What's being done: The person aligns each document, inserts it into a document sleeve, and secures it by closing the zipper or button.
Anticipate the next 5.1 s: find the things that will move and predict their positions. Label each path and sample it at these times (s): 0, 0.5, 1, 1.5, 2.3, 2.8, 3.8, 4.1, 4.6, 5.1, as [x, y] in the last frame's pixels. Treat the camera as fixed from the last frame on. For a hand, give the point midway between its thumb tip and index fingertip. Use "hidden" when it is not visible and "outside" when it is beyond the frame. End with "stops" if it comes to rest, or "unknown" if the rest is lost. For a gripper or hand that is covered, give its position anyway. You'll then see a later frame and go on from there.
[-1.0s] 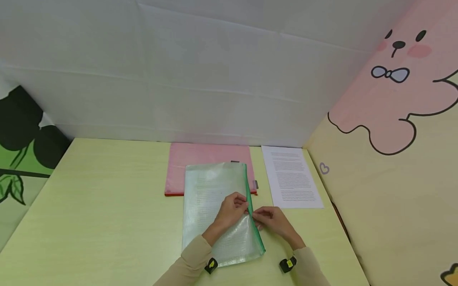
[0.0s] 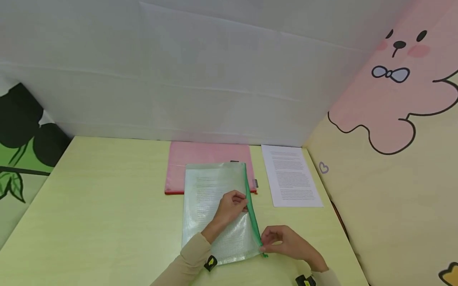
left hand: [241, 200] [245, 209] [248, 226] [247, 239] [248, 244] [246, 244] [244, 243] [243, 244] [241, 244] [239, 245]
right hand: [256, 246] [253, 244] [251, 241] [249, 239] [250, 239] [251, 238] [254, 231] [253, 226] [252, 217] [252, 208]

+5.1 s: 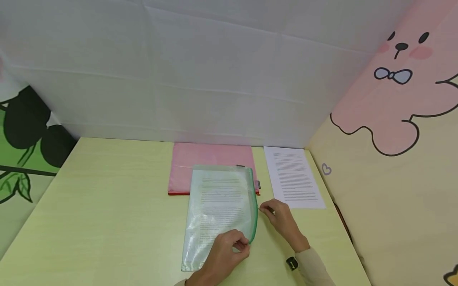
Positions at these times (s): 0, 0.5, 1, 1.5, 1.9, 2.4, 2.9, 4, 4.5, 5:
left hand: [242, 245] [241, 246] [241, 247] [241, 245] [241, 247] [241, 247] [239, 250] [239, 245] [243, 248] [245, 254]
right hand: [254, 209] [253, 201] [251, 193] [252, 186] [253, 181] [255, 174] [255, 169] [256, 187] [253, 197] [252, 199]

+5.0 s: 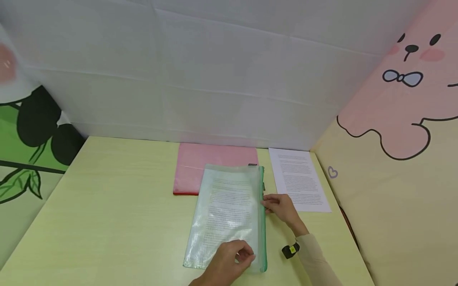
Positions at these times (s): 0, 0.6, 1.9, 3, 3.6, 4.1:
clear green zipper sleeve with document: [228, 216] [229, 217] [229, 216] [215, 203] [201, 196] [185, 192]
left hand: [248, 256] [225, 237] [192, 208] [179, 188] [165, 181] [149, 177]
right hand: [256, 201] [256, 201] [256, 202] [243, 189] [230, 182] [215, 177]

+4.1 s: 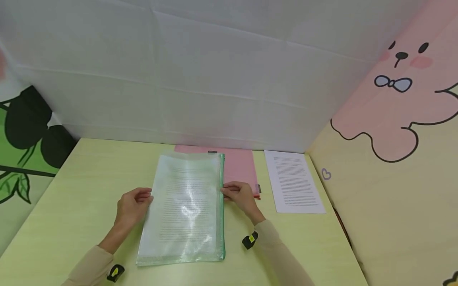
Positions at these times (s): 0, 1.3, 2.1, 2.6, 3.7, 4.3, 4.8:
clear green zipper sleeve with document: [185, 206] [136, 197] [117, 196] [110, 193] stops
left hand: [146, 194] [95, 184] [71, 181] [63, 181] [81, 179] [107, 175] [130, 173]
right hand: [216, 188] [172, 179] [151, 178] [143, 178] [152, 178] [173, 177] [192, 177]

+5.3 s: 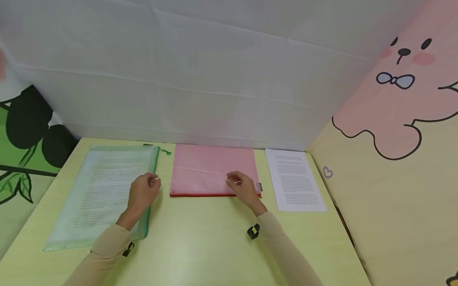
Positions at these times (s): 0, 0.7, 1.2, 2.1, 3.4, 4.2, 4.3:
pink sleeve with red zipper: [215, 171] [215, 171] [216, 170] [215, 174] [213, 186] [212, 197] [212, 198]
left hand: [152, 178] [163, 189] [166, 190] [169, 195] [186, 225] [205, 252] [206, 253]
right hand: [221, 178] [248, 187] [253, 190] [254, 188] [258, 179] [252, 175] [252, 175]

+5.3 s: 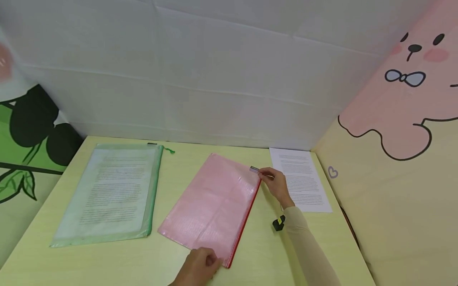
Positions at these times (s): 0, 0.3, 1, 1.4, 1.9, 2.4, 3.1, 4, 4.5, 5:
left hand: [215, 262] [214, 252] [213, 225] [214, 210] [218, 197] [225, 182] [238, 168] [241, 164] stops
right hand: [253, 173] [253, 173] [253, 171] [251, 170] [249, 169] [248, 169] [246, 168] stops

